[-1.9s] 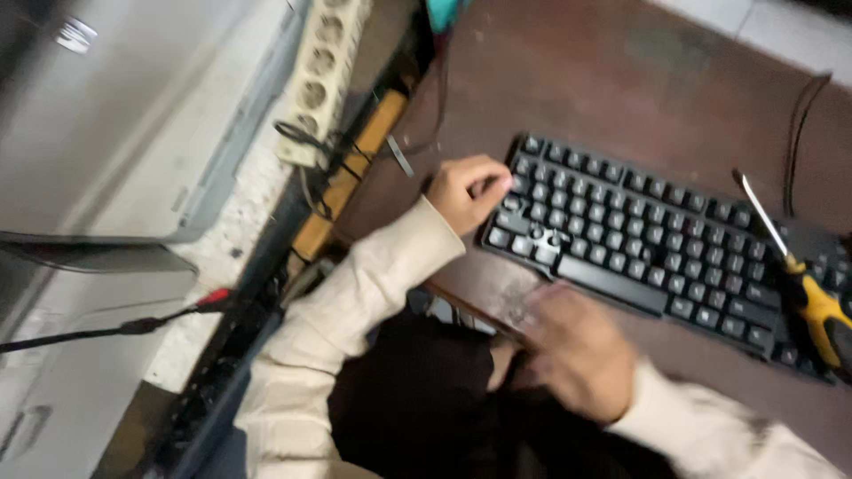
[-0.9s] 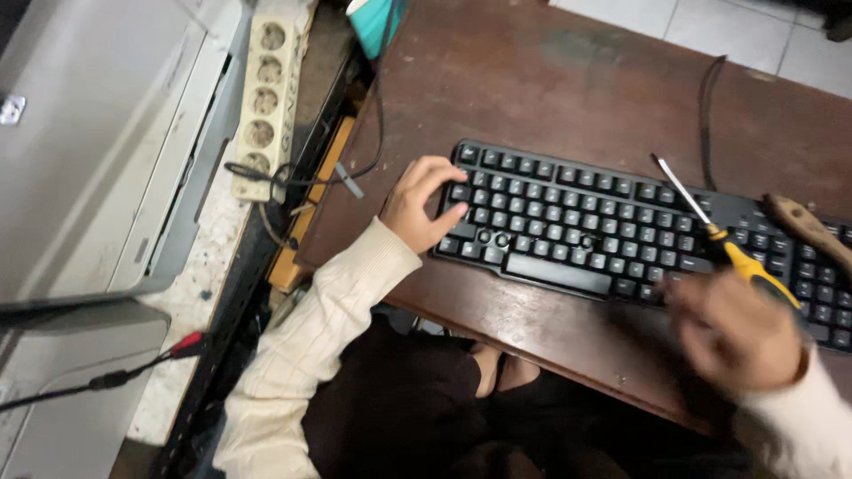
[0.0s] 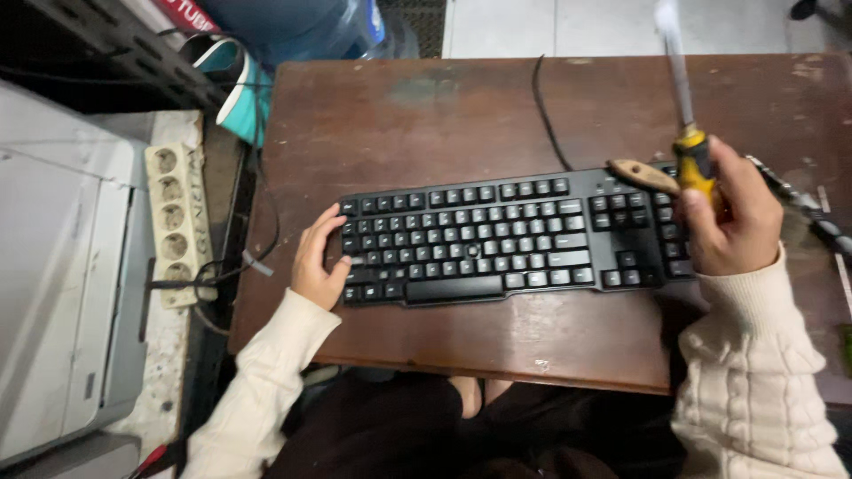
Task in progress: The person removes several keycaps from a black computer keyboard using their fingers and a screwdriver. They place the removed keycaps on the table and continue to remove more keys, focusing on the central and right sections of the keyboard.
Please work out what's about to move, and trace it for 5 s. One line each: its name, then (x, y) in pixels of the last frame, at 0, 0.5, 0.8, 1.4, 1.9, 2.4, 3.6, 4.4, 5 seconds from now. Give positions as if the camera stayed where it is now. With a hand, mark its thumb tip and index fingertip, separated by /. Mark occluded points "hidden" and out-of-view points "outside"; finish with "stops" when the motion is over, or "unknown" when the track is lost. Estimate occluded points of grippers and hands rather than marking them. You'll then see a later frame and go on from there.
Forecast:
yellow and black screwdriver: (692, 146) (748, 152) (764, 199) (724, 182) (715, 190) (716, 197) (707, 208) (684, 206) (675, 203)
left hand: (342, 260)/(343, 220) (497, 217)/(504, 190) (574, 246)/(579, 204) (565, 230)/(577, 222) (572, 232)/(573, 220) (578, 234)/(574, 223) (555, 239)/(547, 227) (552, 232)/(546, 228) (551, 230)/(546, 226)
right hand: (688, 193)/(702, 149) (803, 210)/outside (830, 187)/outside (733, 166)/(796, 137) (778, 163)/(801, 160) (774, 159)/(808, 172) (766, 189)/(793, 177) (738, 195)/(762, 170) (726, 201)/(736, 175)

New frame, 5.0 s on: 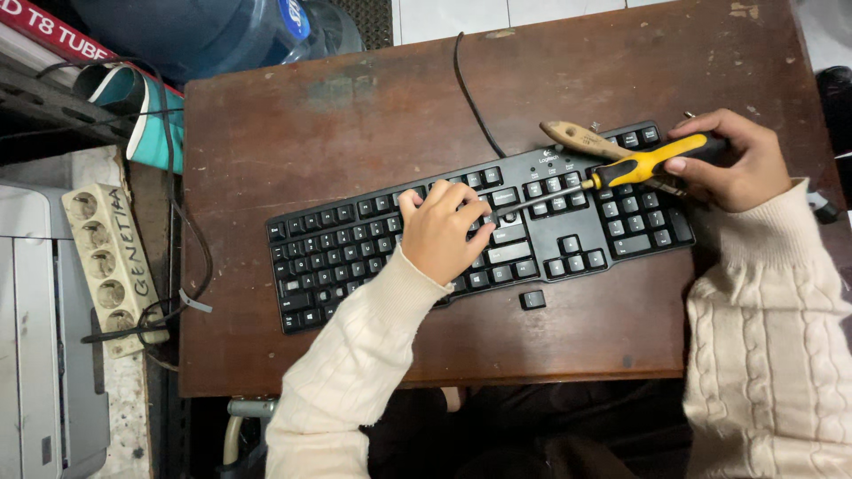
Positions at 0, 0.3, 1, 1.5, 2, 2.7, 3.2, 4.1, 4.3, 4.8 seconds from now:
yellow and black screwdriver: (618, 173) (618, 173) (613, 183) (612, 190) (691, 150) (604, 176) (598, 178) (600, 190) stops
black backslash keycap: (532, 299) (532, 299) (532, 299) (532, 299) (532, 299) (532, 299) (532, 299) (532, 299) (532, 299) (548, 320)
wide black backspace keycap: (505, 197) (505, 197) (507, 186) (494, 193) (497, 200) (518, 238) (564, 281) (584, 298) (564, 299) (552, 297)
left hand: (489, 220)/(484, 217) (489, 221)/(483, 217) (491, 222)/(483, 215) (491, 223)/(484, 215) (495, 209)/(479, 219) (513, 240)/(518, 234) (556, 288)/(549, 288) (545, 316)/(540, 296) (537, 316)/(535, 301) (555, 346)/(550, 326)
right hand: (670, 164)/(678, 135) (669, 166)/(675, 137) (666, 182)/(671, 152) (669, 195)/(652, 167) (751, 163)/(759, 131) (636, 207)/(639, 165) (615, 228)/(628, 178) (590, 304)/(597, 290) (579, 301)/(574, 293) (564, 305)/(558, 292)

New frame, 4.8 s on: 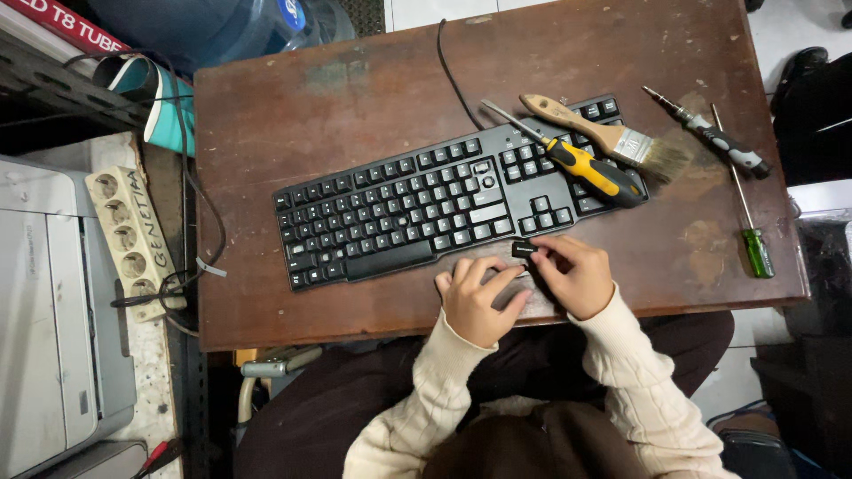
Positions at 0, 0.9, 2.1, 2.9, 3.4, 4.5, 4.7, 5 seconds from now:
yellow and black screwdriver: (563, 153) (563, 153) (577, 186) (581, 157) (578, 155) (569, 155) stops
small black keycap: (471, 185) (471, 185) hidden hidden (467, 182) (476, 252) (492, 277) (496, 275)
left hand: (527, 290)/(522, 272) (528, 293)/(512, 259) (464, 185)/(469, 176) (471, 188)/(469, 177) (471, 191)/(470, 178) (482, 247)/(485, 245) (489, 274)/(491, 272) (493, 272)/(496, 268)
right hand: (535, 256)/(529, 245) (532, 257)/(524, 245) (593, 193)/(589, 171) (611, 164)/(589, 139) (609, 163)/(582, 141) (594, 165)/(574, 140) stops

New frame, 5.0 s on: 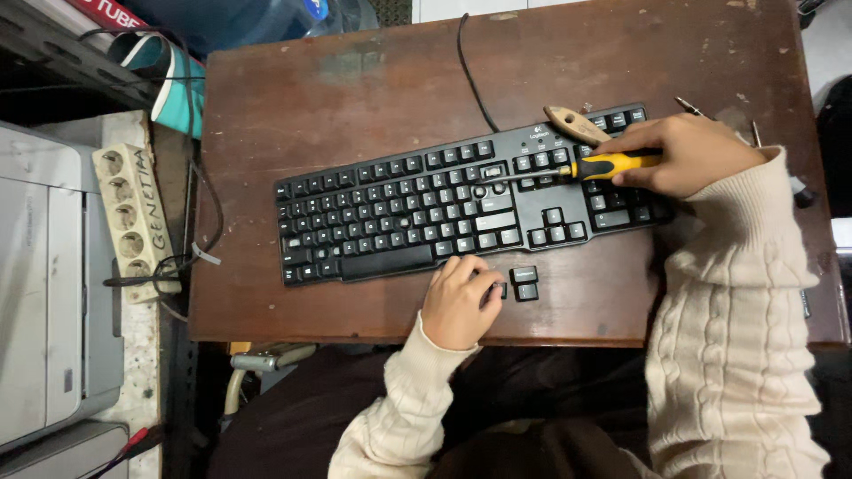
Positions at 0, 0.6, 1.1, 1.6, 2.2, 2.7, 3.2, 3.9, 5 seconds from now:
yellow and black screwdriver: (586, 168) (585, 167) (586, 171) (577, 166) (575, 167) (575, 163) (578, 160) (571, 166) (561, 171)
small black keycap: (462, 193) (462, 193) (462, 193) (462, 193) (462, 193) (464, 191) (467, 190) (463, 189) (493, 295)
left hand: (496, 287)/(500, 283) (510, 306)/(510, 286) (477, 287)/(469, 263) (464, 204)/(463, 187) (467, 200)/(461, 188) (466, 199)/(460, 188) (468, 201)/(468, 184) (471, 199)/(461, 185) (501, 303)/(495, 290)
right hand: (618, 180)/(600, 149) (620, 179)/(600, 150) (621, 183)/(599, 153) (620, 172)/(591, 147) (615, 176)/(583, 148) (616, 170)/(586, 145) (592, 172)/(584, 143) (578, 178)/(580, 153) (578, 183)/(577, 155)

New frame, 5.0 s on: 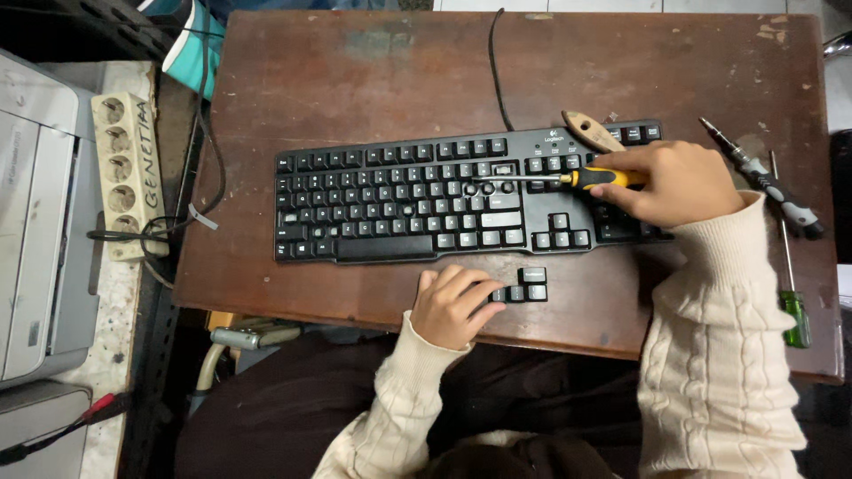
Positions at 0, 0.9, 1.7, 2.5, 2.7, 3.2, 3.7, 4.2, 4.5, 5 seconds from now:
yellow and black screwdriver: (580, 178) (570, 180) (569, 180) (570, 183) (569, 183) (571, 185) (553, 177) (544, 176) (550, 172) (560, 172)
small black keycap: (453, 189) (453, 189) (457, 190) (469, 295) (475, 295) (481, 294) stops
small black keycap: (435, 190) (435, 190) (435, 190) (435, 190) (435, 190) (435, 190) (435, 190) (434, 190) (425, 181) (424, 292)
left hand: (505, 303)/(501, 290) (454, 201)/(455, 176) (460, 201)/(461, 184) (470, 301)/(473, 291) (476, 300)/(480, 288) (488, 305)/(485, 281) (427, 196)/(430, 180) (439, 204)/(440, 184) (431, 192)/(428, 176) (434, 298)/(448, 277)
right hand: (597, 191)/(598, 164) (591, 191)/(588, 166) (584, 184)/(582, 160) (583, 188)/(582, 167) (582, 188)/(580, 165) (581, 190)/(581, 167) (564, 187)/(564, 165) (556, 182)/(555, 166) (563, 177)/(564, 158) (576, 176)/(575, 156)

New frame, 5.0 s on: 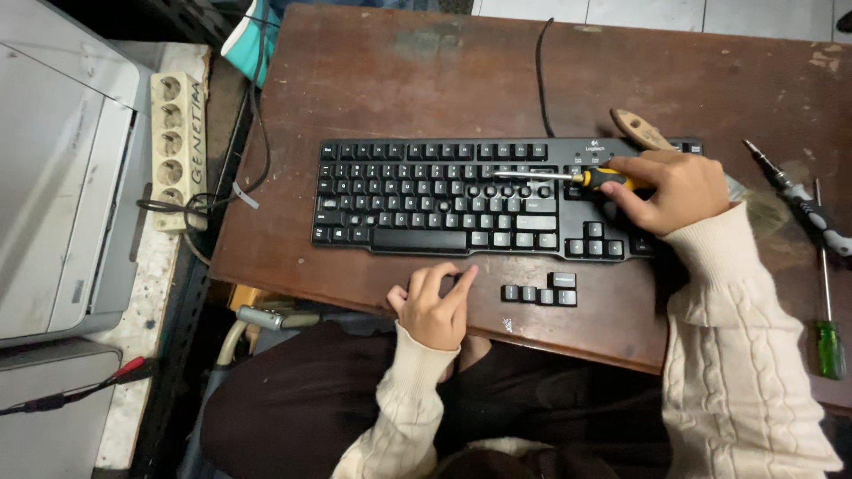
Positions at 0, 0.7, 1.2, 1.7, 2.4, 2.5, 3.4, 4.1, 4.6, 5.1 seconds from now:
yellow and black screwdriver: (594, 178) (593, 178) (586, 178) (566, 190) (567, 183) (568, 186) (571, 192) stops
small black keycap: (449, 283) (491, 288) stops
small black keycap: (457, 188) (457, 188) (457, 188) (457, 188) (457, 188) (457, 188) (450, 186) (470, 292) stops
left hand: (459, 290)/(475, 270) (495, 295)/(486, 259) (472, 275)/(453, 237) (457, 201)/(459, 181) (449, 201)/(457, 184) (449, 200)/(456, 185) (448, 199)/(451, 180) (464, 300)/(470, 284) (471, 302)/(474, 282) (476, 302)/(476, 283)
right hand: (610, 183)/(611, 163) (606, 184)/(609, 164) (600, 187)/(606, 167) (576, 195)/(581, 177) (575, 192)/(580, 176) (577, 192)/(581, 176) (583, 194)/(583, 180) stops

